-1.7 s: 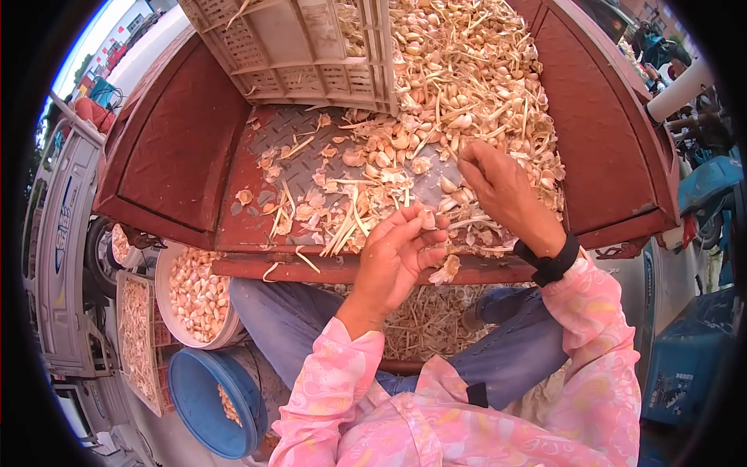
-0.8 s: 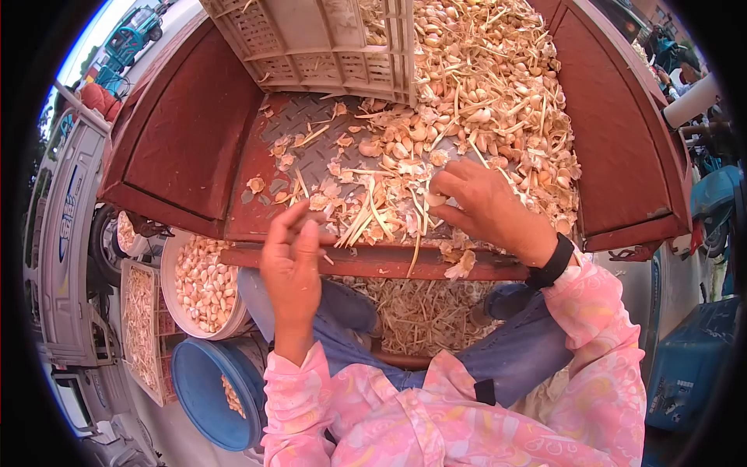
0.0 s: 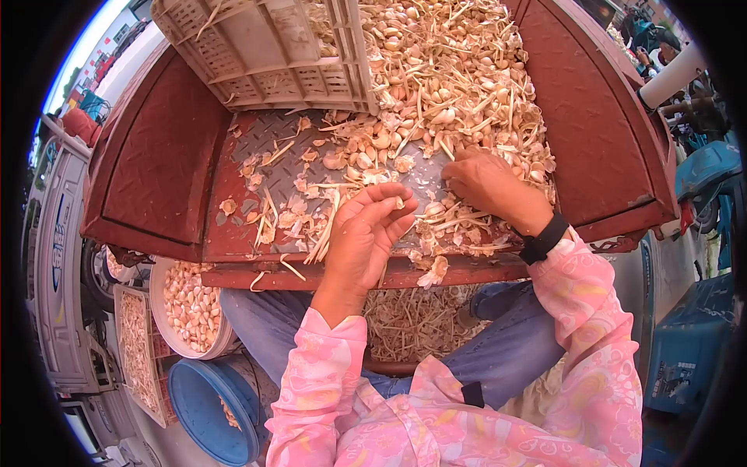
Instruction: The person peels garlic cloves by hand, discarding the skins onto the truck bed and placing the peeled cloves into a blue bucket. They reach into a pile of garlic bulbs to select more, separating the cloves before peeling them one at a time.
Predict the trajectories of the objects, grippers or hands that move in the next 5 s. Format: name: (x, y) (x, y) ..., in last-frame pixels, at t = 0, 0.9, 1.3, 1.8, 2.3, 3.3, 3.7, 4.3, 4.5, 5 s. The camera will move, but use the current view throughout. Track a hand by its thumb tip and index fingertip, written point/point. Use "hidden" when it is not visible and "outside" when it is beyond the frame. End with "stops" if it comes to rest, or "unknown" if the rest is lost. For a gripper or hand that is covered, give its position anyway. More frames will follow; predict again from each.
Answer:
small garlic clove: hidden (422, 192) (409, 199) (399, 209) hidden hidden hidden hidden hidden hidden
papery garlic clove: hidden hidden hidden hidden hidden hidden hidden (418, 213) (399, 217) (400, 213)
left hand: (388, 200)/(398, 186) (418, 200)/(418, 196) (400, 204)/(412, 199) (388, 214)/(397, 207) (172, 281)/(162, 273) (424, 201)/(426, 187) (416, 219)/(424, 202) (221, 252)/(214, 236) (397, 229)/(399, 216) (396, 212)/(407, 215)
right hand: (459, 183)/(455, 177) (429, 198)/(431, 189) (415, 206)/(411, 193) (430, 163)/(437, 174) (461, 189)/(460, 180) (429, 196)/(431, 192) (436, 177)/(435, 177) (431, 213)/(431, 207) (410, 223)/(409, 215) (410, 218)/(412, 207)

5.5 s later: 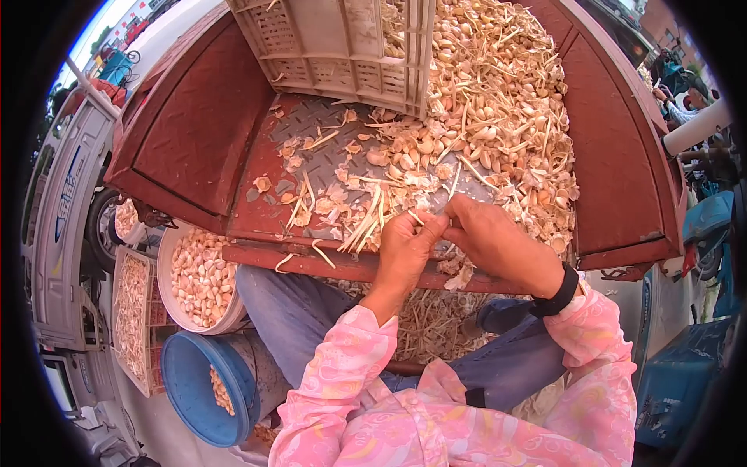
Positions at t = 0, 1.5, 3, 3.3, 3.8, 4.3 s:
white garlic clove: hidden (488, 196) (389, 204) (391, 212) hidden hidden
left hand: (440, 216)/(441, 226) (440, 227)/(437, 212) (375, 194)/(391, 188) (377, 201)/(394, 195) (422, 249)/(428, 254) (283, 291)/(292, 301)
right hand: (452, 233)/(460, 217) (500, 221)/(499, 220) (442, 165)/(434, 156) (426, 185)/(425, 176) (437, 272)/(440, 268) (409, 325)/(422, 313)

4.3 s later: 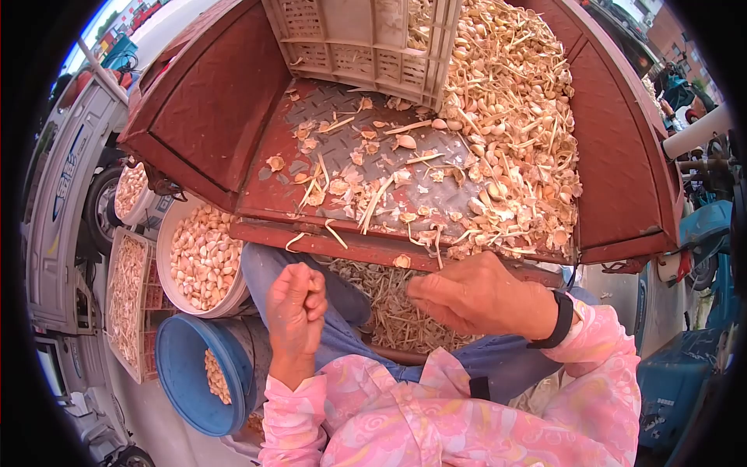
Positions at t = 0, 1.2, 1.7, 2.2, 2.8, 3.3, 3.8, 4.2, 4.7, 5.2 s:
small tan garlic clove: hidden (450, 203) (450, 217) (439, 214) (451, 220) hidden hidden hidden hidden hidden
pinkish garlic clove: (405, 141) (405, 141) (405, 141) (405, 141) (405, 141) (400, 140) (451, 206) (423, 205) (410, 205) (198, 232)
left hand: (298, 266)/(307, 276) (200, 294)/(198, 280) (443, 223)/(446, 208) (427, 217)/(435, 211) (440, 224)/(449, 217) (346, 195)/(356, 190) (443, 208)/(453, 213) (402, 202)/(424, 203) (388, 192)/(414, 190) (185, 226)/(196, 209)
right hand: (427, 301)/(440, 289) (452, 214)/(455, 200) (456, 224)/(462, 216) (462, 208)/(467, 201) (463, 196)/(480, 206) (409, 149)/(401, 141) (460, 201)/(472, 203) (440, 179)/(438, 178) (414, 157)/(414, 153) (472, 184)/(476, 183)

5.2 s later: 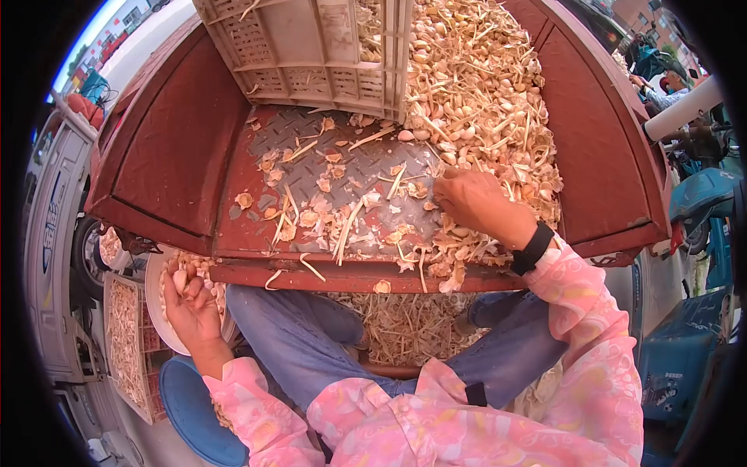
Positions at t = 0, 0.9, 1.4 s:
left hand: (165, 277)/(173, 258) (400, 210)/(410, 209) (427, 200)/(423, 190)
right hand: (445, 197)/(449, 195) (454, 174)/(444, 166) (434, 197)/(424, 178)

